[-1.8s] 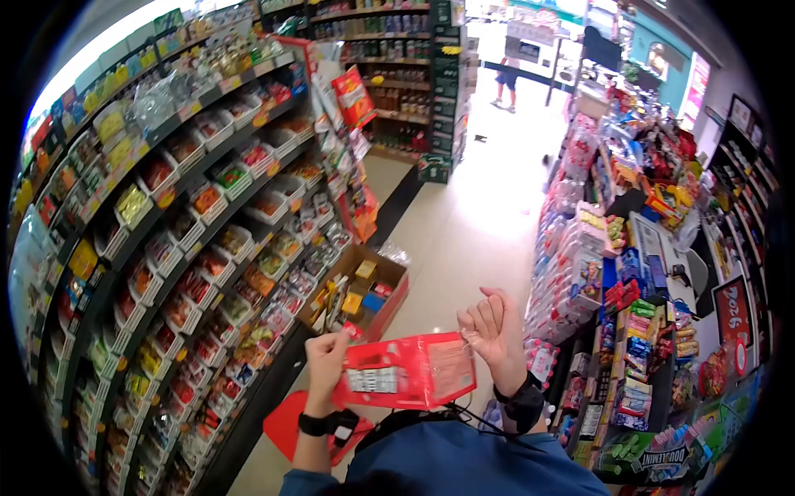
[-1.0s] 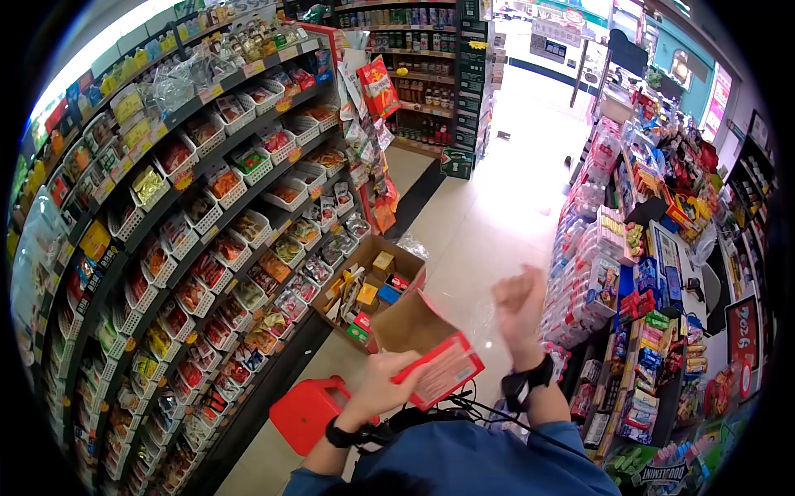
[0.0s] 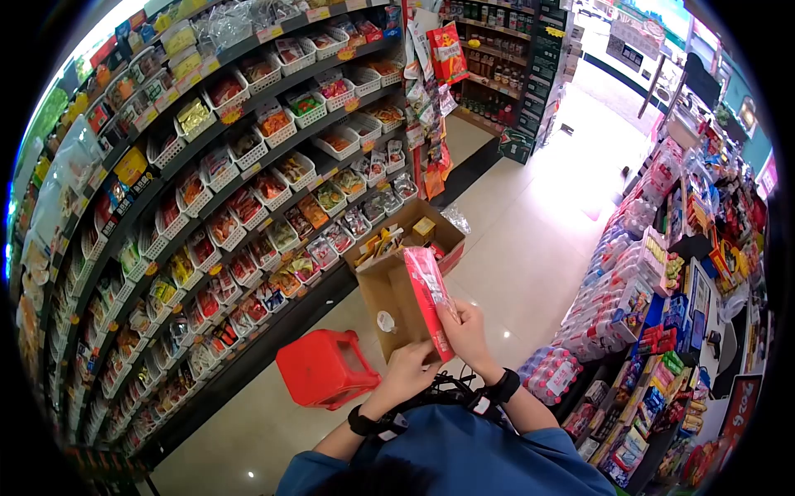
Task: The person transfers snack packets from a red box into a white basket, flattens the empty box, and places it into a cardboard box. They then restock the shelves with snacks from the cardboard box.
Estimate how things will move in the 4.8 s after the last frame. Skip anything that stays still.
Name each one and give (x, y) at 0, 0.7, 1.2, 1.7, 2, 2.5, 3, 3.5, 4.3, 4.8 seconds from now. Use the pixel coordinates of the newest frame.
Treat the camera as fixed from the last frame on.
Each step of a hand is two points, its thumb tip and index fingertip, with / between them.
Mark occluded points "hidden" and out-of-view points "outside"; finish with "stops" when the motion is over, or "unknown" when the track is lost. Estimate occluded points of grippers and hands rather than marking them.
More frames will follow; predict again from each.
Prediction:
red snack box: (406, 305) (404, 318) (426, 274) (380, 193) (387, 174) (418, 209) (431, 186) (430, 171) (416, 199) (400, 192)
clear plastic wrap: (434, 288) (438, 315) (455, 276) (479, 173) (463, 181) (448, 212) hidden hidden (432, 221) (432, 221)
left hand: (441, 361)/(441, 349) (439, 369)/(442, 366) (446, 326)/(445, 322) (353, 218)/(343, 208) (360, 190)/(351, 187) (426, 229)/(410, 232) (433, 208)/(415, 211) (397, 189)/(394, 188) (430, 208)/(404, 217) (422, 196)/(388, 225)
right hand: (442, 306)/(442, 318) (454, 349)/(450, 333) (473, 305)/(464, 300) (508, 179)/(510, 183) (479, 177)/(485, 178) (444, 206)/(448, 200) (425, 154)/(407, 147) (437, 158)/(411, 151) (410, 167)/(394, 182) (414, 180)/(391, 167)

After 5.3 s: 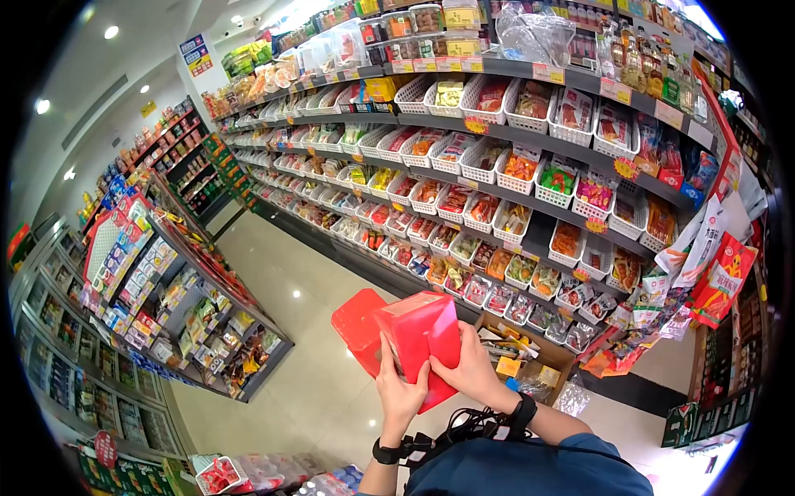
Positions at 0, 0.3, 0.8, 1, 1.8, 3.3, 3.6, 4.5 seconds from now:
left hand: (427, 364)/(386, 334) (430, 364)/(395, 334) (425, 363)/(383, 332) (424, 366)/(386, 331) (419, 351)/(399, 324) (413, 358)/(404, 330) (411, 358)/(400, 326) (405, 369)/(396, 330)
right hand: (433, 360)/(458, 323) (434, 356)/(457, 316) (435, 351)/(456, 311) (437, 357)/(455, 314) (429, 353)/(468, 323) (440, 369)/(460, 332) (443, 367)/(456, 328) (453, 372)/(447, 339)

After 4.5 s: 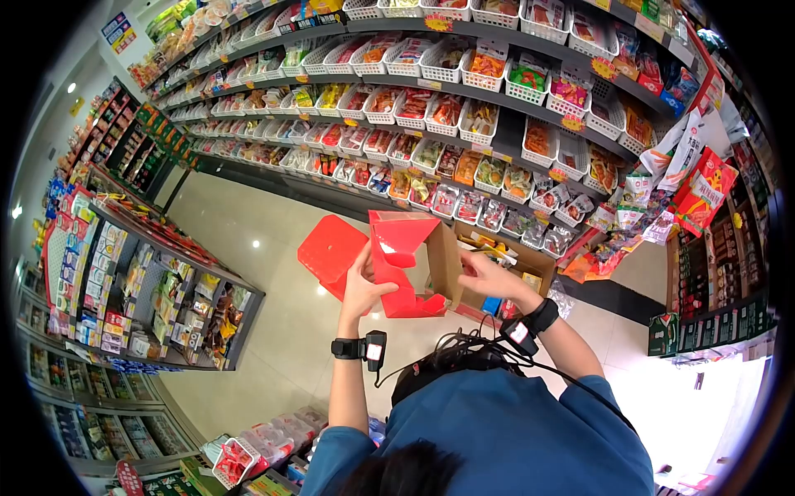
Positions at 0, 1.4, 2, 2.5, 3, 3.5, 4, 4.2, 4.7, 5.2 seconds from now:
red snack box: (414, 264) (428, 258) (425, 239) (449, 250) (452, 311) (491, 267) (476, 242) (476, 249) (481, 260) (481, 260)
left hand: (401, 285)/(381, 242) (406, 246)/(404, 243) (409, 265)/(371, 237) (402, 285)/(391, 262) (414, 304)/(411, 296) (463, 341)/(453, 328) (470, 327)/(459, 320) (472, 324)/(462, 318) (475, 321)/(465, 316) (469, 325)/(459, 323)
right hand: (458, 278)/(443, 241) (448, 251)/(450, 210) (455, 224)/(460, 236) (491, 234)/(483, 230) (498, 298)/(489, 282) (505, 263)/(497, 257) (494, 244)/(487, 233) (489, 251)/(485, 247) (505, 264)/(513, 259) (476, 273)/(499, 270)

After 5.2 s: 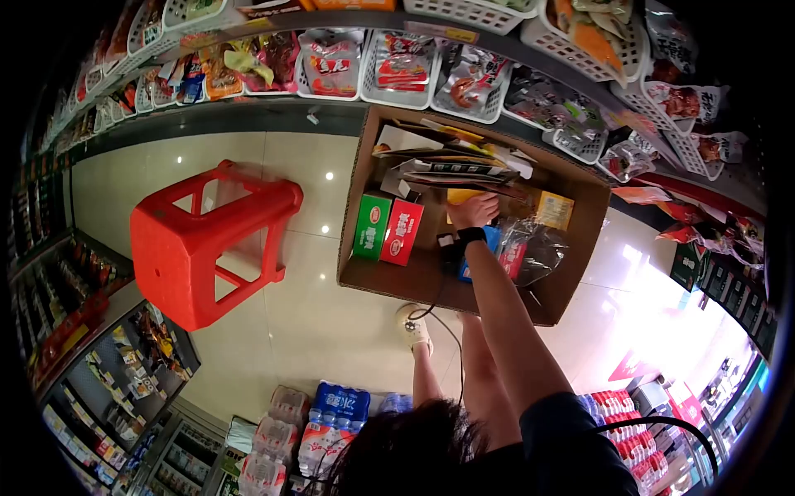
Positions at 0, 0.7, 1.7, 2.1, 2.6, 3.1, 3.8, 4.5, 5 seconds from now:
yellow box of snack packets: (465, 202) (458, 323) hidden hidden hidden hidden hidden hidden hidden
left hand: (434, 440)/(416, 419) outside unknown
right hand: (445, 202)/(494, 194) (524, 364)/(529, 332) unknown

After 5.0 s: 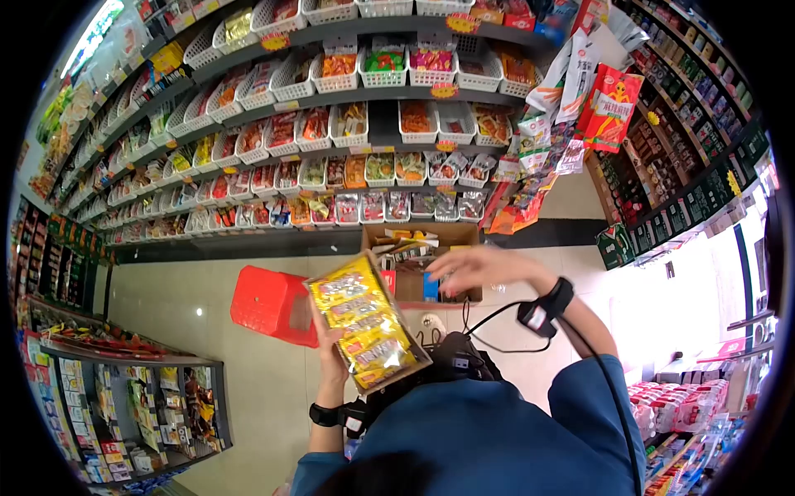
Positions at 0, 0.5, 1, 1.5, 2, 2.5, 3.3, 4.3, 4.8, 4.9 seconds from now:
yellow box of snack packets: (366, 322) (339, 345) (396, 302) (422, 296) (454, 245) (459, 242) (462, 233) stops
left hand: (337, 333)/(323, 297) (322, 346)/(305, 336) (394, 301)/(364, 295) (417, 293)/(395, 288) (413, 307)/(413, 305) (407, 329)/(408, 328) (404, 346)/(404, 344) (386, 331)/(386, 329) (396, 337)/(397, 335) (398, 336)/(398, 334)
right hand: (455, 288)/(436, 267) (533, 324)/(524, 317) (500, 256)/(500, 256) (426, 290)/(424, 297) (455, 238)/(451, 243) (466, 229)/(462, 236) (437, 282)/(436, 284) (418, 136)/(427, 134) (414, 136)/(417, 131) (409, 138)/(407, 134)

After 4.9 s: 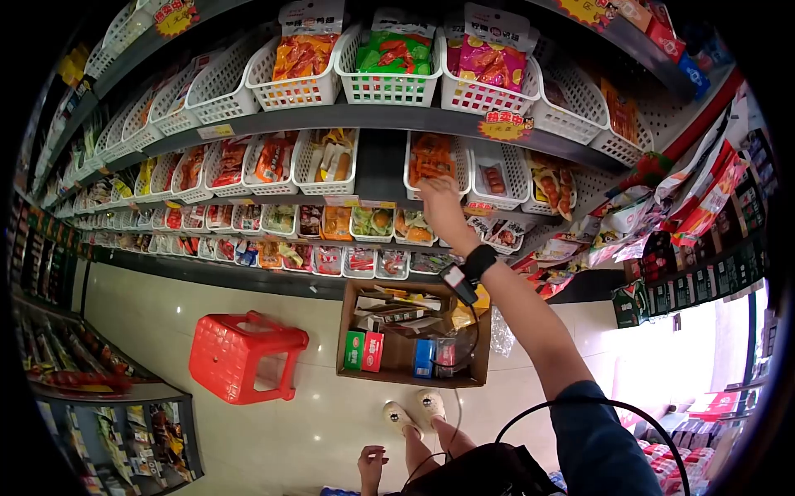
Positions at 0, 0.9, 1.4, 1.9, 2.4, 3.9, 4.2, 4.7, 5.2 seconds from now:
white basket of orange snack packets: (436, 164) (392, 164) stops
white basket, nearly empty: (498, 175) (498, 175) (498, 175) (498, 173) (472, 166) hidden hidden (449, 168) (449, 168)
small red snack packet: (493, 179) (489, 174) (495, 156) hidden hidden hidden hidden hidden hidden
left hand: (380, 451)/(381, 448) (391, 439)/(392, 437) (383, 449)/(384, 448) (383, 454)/(384, 452) (392, 454)/(392, 451) (381, 464)/(381, 464) (381, 457)/(381, 457) (382, 449)/(381, 448) (377, 442)/(378, 440)
right hand: (423, 196)/(419, 187) (478, 168)/(484, 163) (478, 144)/(482, 133) (457, 173)/(467, 159) (444, 183)/(448, 180) (468, 308)/(473, 282) (470, 319)/(473, 293) (476, 290)/(481, 273) (532, 184)/(555, 184)

